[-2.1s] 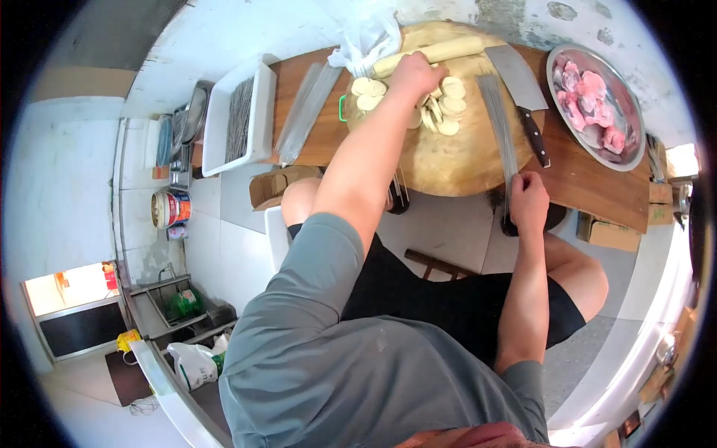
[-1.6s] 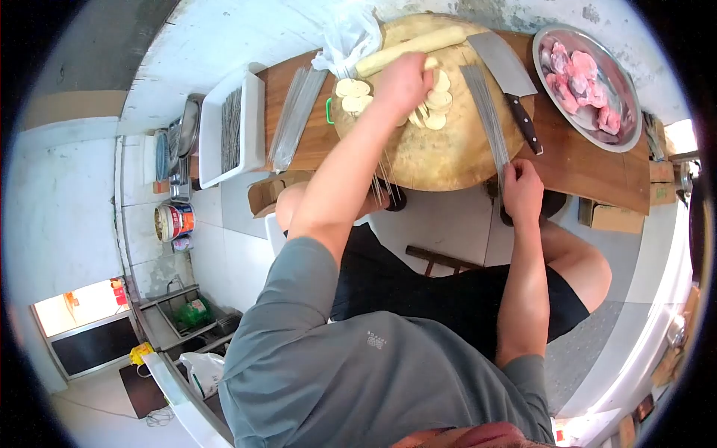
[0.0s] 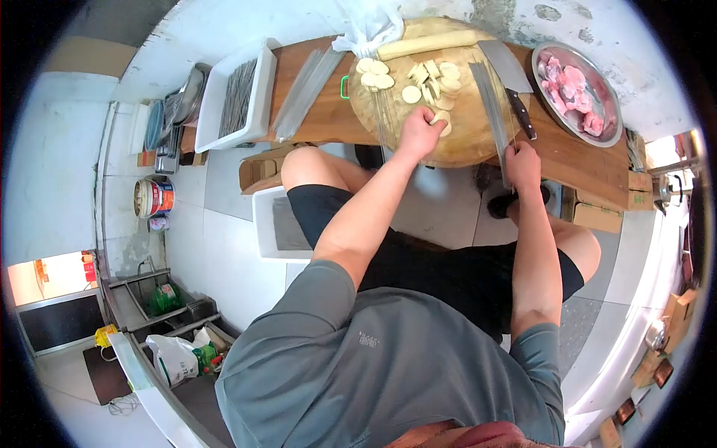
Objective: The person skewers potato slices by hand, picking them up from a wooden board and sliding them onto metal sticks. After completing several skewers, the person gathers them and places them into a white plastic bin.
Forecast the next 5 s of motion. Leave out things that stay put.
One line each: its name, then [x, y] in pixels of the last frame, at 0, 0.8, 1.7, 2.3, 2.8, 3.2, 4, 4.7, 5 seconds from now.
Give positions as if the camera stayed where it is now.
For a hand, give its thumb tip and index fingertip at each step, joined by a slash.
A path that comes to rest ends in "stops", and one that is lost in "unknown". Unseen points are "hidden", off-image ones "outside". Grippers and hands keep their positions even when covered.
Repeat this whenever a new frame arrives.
round potato slice: [441, 119] [429, 109] [411, 92] [413, 92] [423, 98] [427, 100] [451, 125] [463, 123] [458, 125]
pair of thin metal skewers: hidden [459, 166] [451, 153] [452, 154] [454, 152] [456, 151] [460, 157] [478, 152] [471, 156]
left hand: [443, 124]/[431, 121] [424, 105]/[426, 105] [407, 92]/[414, 90] [409, 94]/[416, 90] [420, 99]/[428, 95] [417, 97]/[430, 97] [441, 120]/[453, 124] [455, 123]/[454, 128] [459, 123]/[464, 123]
right hand: [511, 145]/[514, 148] [470, 203]/[469, 199] [469, 199]/[467, 195] [469, 199]/[469, 195] [467, 198]/[464, 197] [467, 195]/[464, 194] [467, 192]/[463, 190] [480, 183]/[475, 180] [476, 183]/[469, 183]

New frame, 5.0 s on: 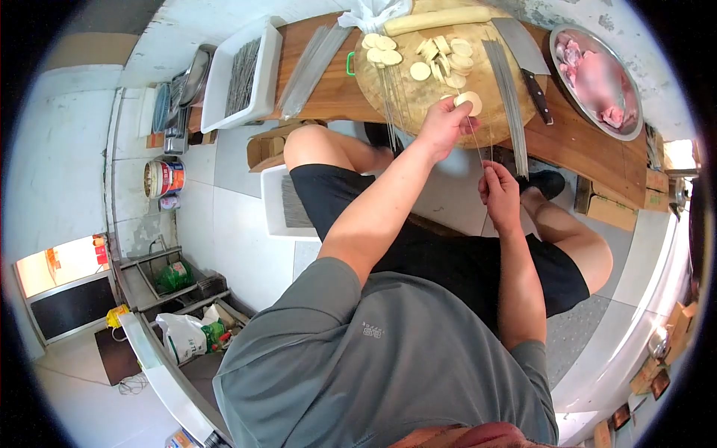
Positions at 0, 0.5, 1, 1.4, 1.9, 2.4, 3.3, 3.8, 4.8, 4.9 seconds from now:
round potato slice: [468, 104] [478, 105] [485, 105] [479, 105] [460, 116] stops
round potato slice: hidden hidden [456, 106] [441, 94] [434, 76] [431, 71] [427, 71] [429, 70] stops
pair of thin metal skewers: [482, 138] [485, 137] [490, 137] [485, 136] [466, 135] stops
left hand: [469, 103]/[474, 103] [457, 97]/[461, 100] [457, 114]/[447, 98] [442, 93]/[442, 90] [421, 74]/[431, 76] [421, 72]/[430, 69] [419, 75]/[426, 73] [417, 69]/[425, 66] [425, 69]/[431, 65] [426, 69]/[432, 66]
right hand: [487, 168]/[479, 167] [487, 170]/[479, 172] [491, 169]/[483, 170] [487, 171]/[481, 171] [477, 180]/[474, 179] stops

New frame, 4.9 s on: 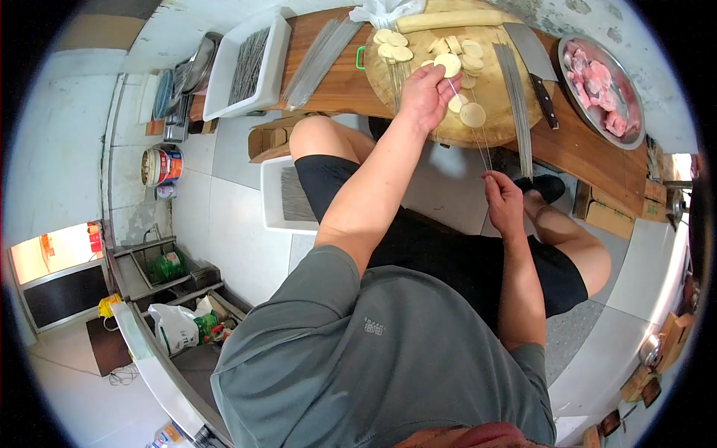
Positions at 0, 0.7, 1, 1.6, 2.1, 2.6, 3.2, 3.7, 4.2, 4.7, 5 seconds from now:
round potato slice: [473, 115] [474, 115] [475, 113] [474, 113] [473, 114] [476, 116] [484, 115] [485, 123] [482, 127] [481, 125] [460, 107]
round potato slice: [447, 65] [451, 67] [457, 72] [459, 78] [459, 81] [465, 89] [475, 91] [474, 90] [473, 100] [471, 101] [446, 85]
left hand: [440, 67]/[445, 64] [447, 68]/[452, 65] [455, 75]/[459, 69] [449, 73]/[461, 76] [446, 73]/[456, 73] [453, 81]/[462, 84] [478, 107]/[477, 98] [477, 106]/[481, 106] [465, 90]/[470, 93] [476, 112]/[481, 111] [455, 93]/[462, 94]
right hand: [487, 178]/[484, 177] [486, 179]/[482, 179] [484, 178]/[480, 179] [485, 177]/[480, 176] [484, 176]/[479, 175] [484, 174]/[480, 174] [489, 171]/[481, 171] [488, 168]/[481, 170] [484, 170]/[478, 172] [487, 169]/[478, 169] [491, 171]/[489, 162]

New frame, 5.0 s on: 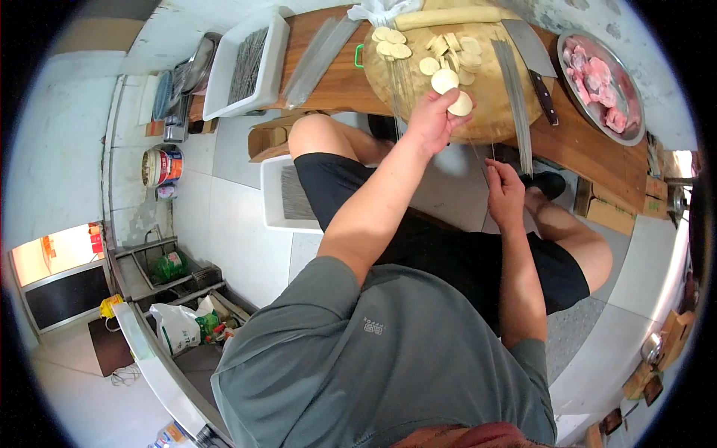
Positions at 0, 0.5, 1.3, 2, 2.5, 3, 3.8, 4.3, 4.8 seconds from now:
round potato slice: [459, 103] [422, 70] [413, 57] [417, 58] [428, 64] [431, 66] [444, 74] stops
round potato slice: [445, 82] [404, 51] [396, 39] [401, 39] [413, 43] [413, 43] [426, 51] stops
pair of thin metal skewers: [474, 130] [451, 115] [447, 114] [448, 113] [453, 116] [455, 115] [462, 114] stops
left hand: [454, 89]/[461, 90] [420, 62]/[423, 58] [418, 54]/[414, 46] [424, 55]/[421, 46] [436, 61]/[434, 52] [430, 54]/[437, 53] [438, 60]/[448, 60] [428, 54]/[440, 49] [425, 52]/[438, 50]
right hand: [491, 168]/[489, 158] [484, 176]/[484, 162] [481, 182]/[481, 171] [482, 183]/[482, 173] [479, 181]/[479, 172] [481, 178]/[482, 169] stops

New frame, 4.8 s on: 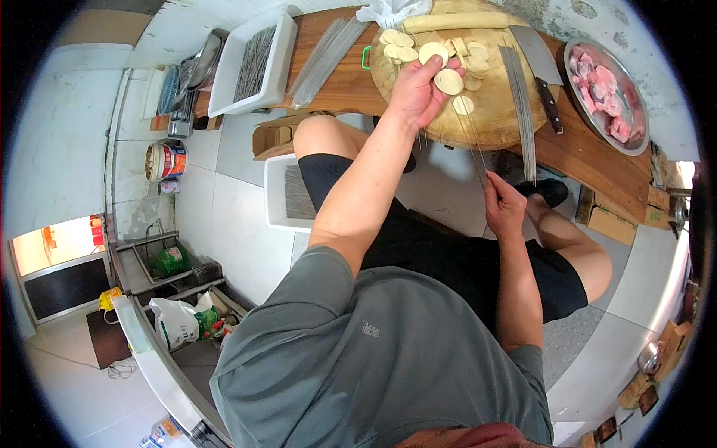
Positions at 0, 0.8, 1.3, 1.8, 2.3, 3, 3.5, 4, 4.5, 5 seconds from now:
round potato slice: [448, 82] [447, 83] [448, 83] [452, 82] [451, 80] [456, 83] [458, 91] [462, 94] [472, 113] [458, 115]
round potato slice: [434, 55] [433, 56] [432, 56] [437, 56] [437, 55] [445, 57] [451, 67] [457, 72] [470, 90] [455, 95]
pair of thin metal skewers: [468, 122] [468, 122] [468, 123] [469, 122] [469, 120] [470, 121] [471, 127] [472, 126] [476, 138] [466, 140]
right hand: [489, 183]/[490, 173] [488, 182]/[489, 173] [489, 182]/[489, 174] [488, 182]/[490, 172] [490, 179]/[492, 169] [490, 177]/[491, 167] [491, 180]/[491, 171] [489, 176]/[491, 168] [488, 175]/[490, 167] [473, 175]/[475, 166]

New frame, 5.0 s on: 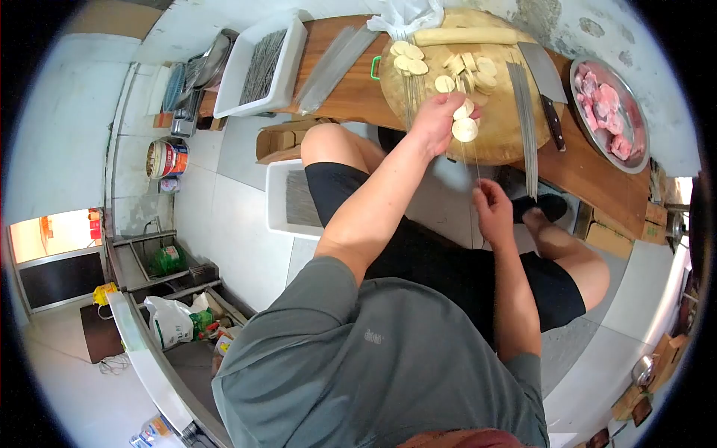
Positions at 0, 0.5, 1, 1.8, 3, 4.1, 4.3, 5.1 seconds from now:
round potato slice: [465, 130] [437, 82] [419, 57] stops
round potato slice: [463, 110] [429, 63] [414, 45] stops
pair of thin metal skewers: [470, 155] [452, 111] [432, 101] [423, 98] [423, 98] hidden hidden hidden
left hand: [462, 94]/[472, 106] [407, 82]/[413, 84] [410, 105]/[411, 105] [448, 112]/[446, 106] [473, 124]/[466, 110] unknown
right hand: [476, 190]/[478, 181] [451, 156]/[460, 138] [435, 131]/[441, 116] [538, 158]/[543, 161] [540, 154]/[542, 155] [469, 182]/[471, 173] [496, 192]/[499, 183] [442, 215]/[443, 204]

